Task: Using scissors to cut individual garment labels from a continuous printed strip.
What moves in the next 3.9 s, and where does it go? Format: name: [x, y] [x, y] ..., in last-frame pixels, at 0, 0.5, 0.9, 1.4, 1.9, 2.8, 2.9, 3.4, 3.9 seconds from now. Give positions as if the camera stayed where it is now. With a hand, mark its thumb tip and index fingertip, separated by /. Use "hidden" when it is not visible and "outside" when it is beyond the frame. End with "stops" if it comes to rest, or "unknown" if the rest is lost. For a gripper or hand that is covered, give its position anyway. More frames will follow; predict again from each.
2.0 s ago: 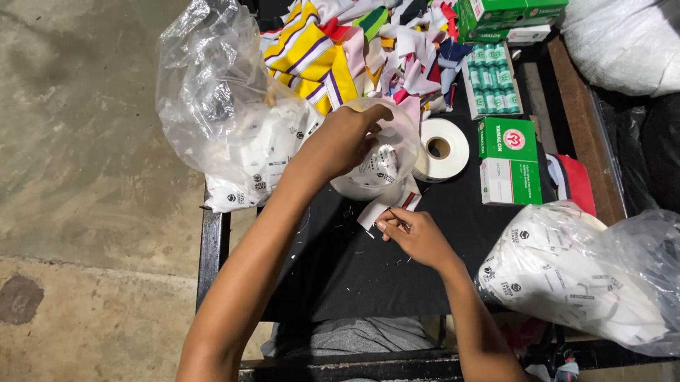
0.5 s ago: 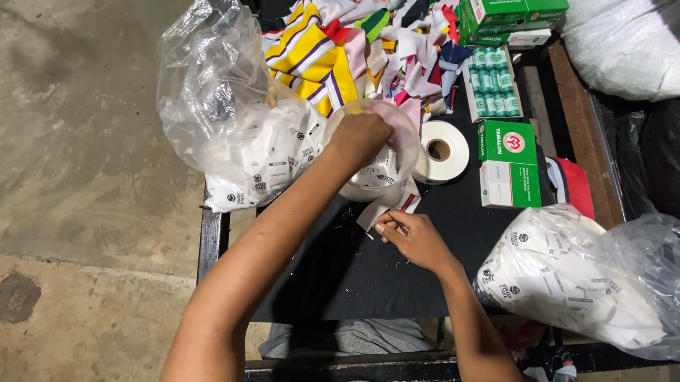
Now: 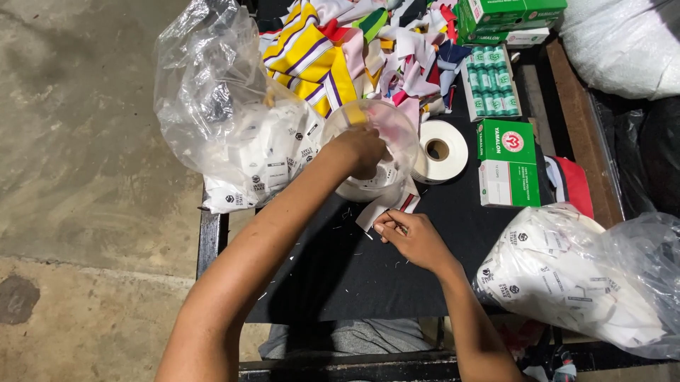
small thread snips: [396, 224] [418, 214] [439, 202] [454, 197] [448, 199] [403, 219] [404, 221] [425, 206] [447, 200]
printed white label strip: [370, 216] [370, 216] [380, 211] [385, 219] [386, 227] [377, 223] [376, 225] [376, 237] [377, 236]
left hand: [373, 169]/[384, 158] [360, 191]/[367, 195] [369, 228]/[365, 229] [370, 260]/[367, 262] [374, 274]/[365, 276] [365, 234]/[351, 228] [368, 239]/[355, 223] [372, 256]/[369, 244] [370, 264]/[370, 253]
right hand: [377, 228]/[373, 228] [395, 212]/[392, 216] [421, 194]/[418, 182] [435, 191]/[445, 170] [431, 195]/[437, 174] [380, 234]/[380, 219] [380, 235]/[378, 222] [401, 208]/[402, 203] [425, 195]/[435, 173]

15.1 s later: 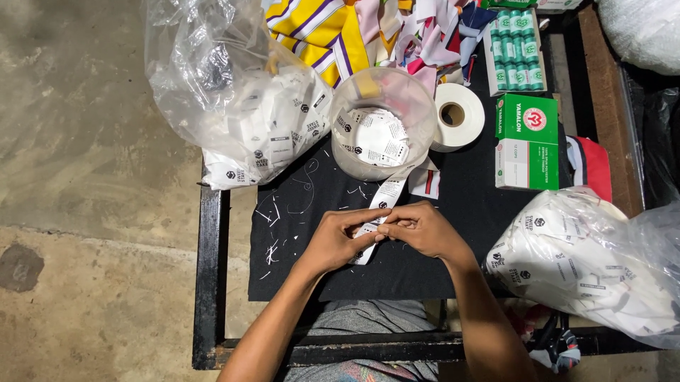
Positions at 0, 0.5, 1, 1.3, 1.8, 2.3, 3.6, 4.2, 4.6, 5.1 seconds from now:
left hand: [381, 238]/[389, 212] [384, 238]/[391, 209] [380, 235]/[384, 208] [374, 226]/[381, 210] [374, 229]/[382, 212] stops

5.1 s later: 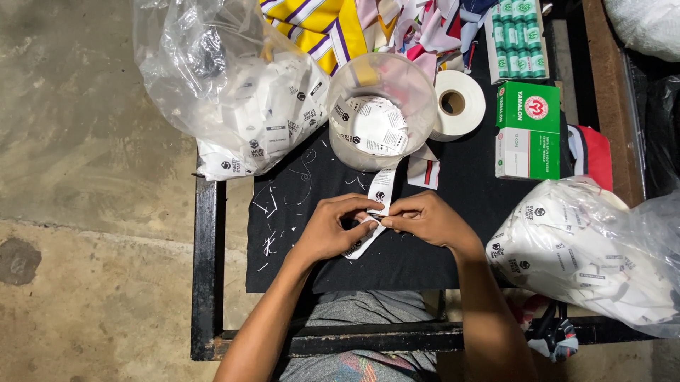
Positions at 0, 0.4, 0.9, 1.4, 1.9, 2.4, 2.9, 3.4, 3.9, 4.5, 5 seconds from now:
small thread snips: [379, 216] [387, 214] [395, 210] [410, 198] [428, 188] [425, 193] [433, 187] [463, 168] [476, 168] [408, 215] [411, 208]
printed white label strip: [379, 194] [377, 191] [372, 189] [396, 181] [396, 181] [396, 181] [396, 181] [381, 189] [397, 200] [391, 199] [388, 200]
single white garment label: hidden [365, 238] [366, 217] [378, 208] [364, 190] [391, 131] [386, 132] [380, 133] stops
left hand: [373, 225]/[382, 208] [373, 220]/[377, 204] [364, 199]/[360, 191] [375, 215]/[374, 187] [367, 197]/[370, 176] [384, 126]/[394, 116] [395, 127]/[398, 119] [373, 214]/[365, 211] [375, 248]/[367, 248] [374, 244]/[353, 246] [377, 218]/[364, 194]
right hand: [388, 223]/[383, 225] [400, 223]/[395, 216] [376, 224]/[376, 222] [383, 205]/[383, 201] [404, 188]/[399, 183] [405, 191]/[400, 188] [409, 183]/[406, 183] [452, 160]/[441, 151] [462, 155]/[464, 136] [381, 216]/[372, 212] [385, 207]/[373, 195]

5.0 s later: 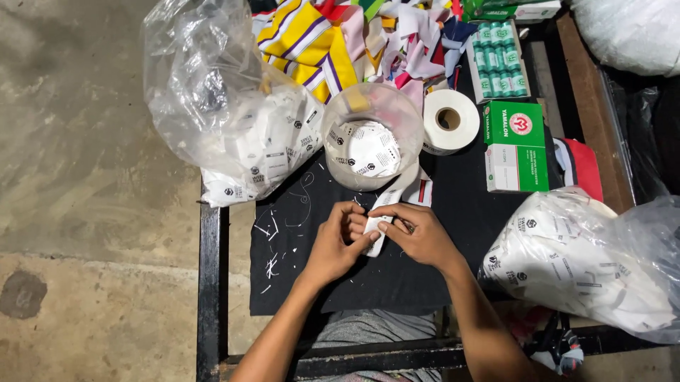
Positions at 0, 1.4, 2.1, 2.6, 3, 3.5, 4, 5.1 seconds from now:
small thread snips: [405, 224] [427, 203] [387, 230] stops
printed white label strip: [380, 218] [379, 222] [368, 220] stops
left hand: [374, 236]/[360, 212] [378, 246]/[385, 232] [369, 238]/[374, 217] [369, 241]/[376, 228] [371, 245]/[375, 233] [370, 242]/[371, 226] [371, 237]/[375, 219] [372, 237]/[377, 220]
right hand: [380, 224]/[368, 213] [406, 198]/[401, 185] [389, 236]/[376, 231] [390, 238]/[379, 239] [394, 237]/[384, 239] [392, 235]/[383, 236] stops

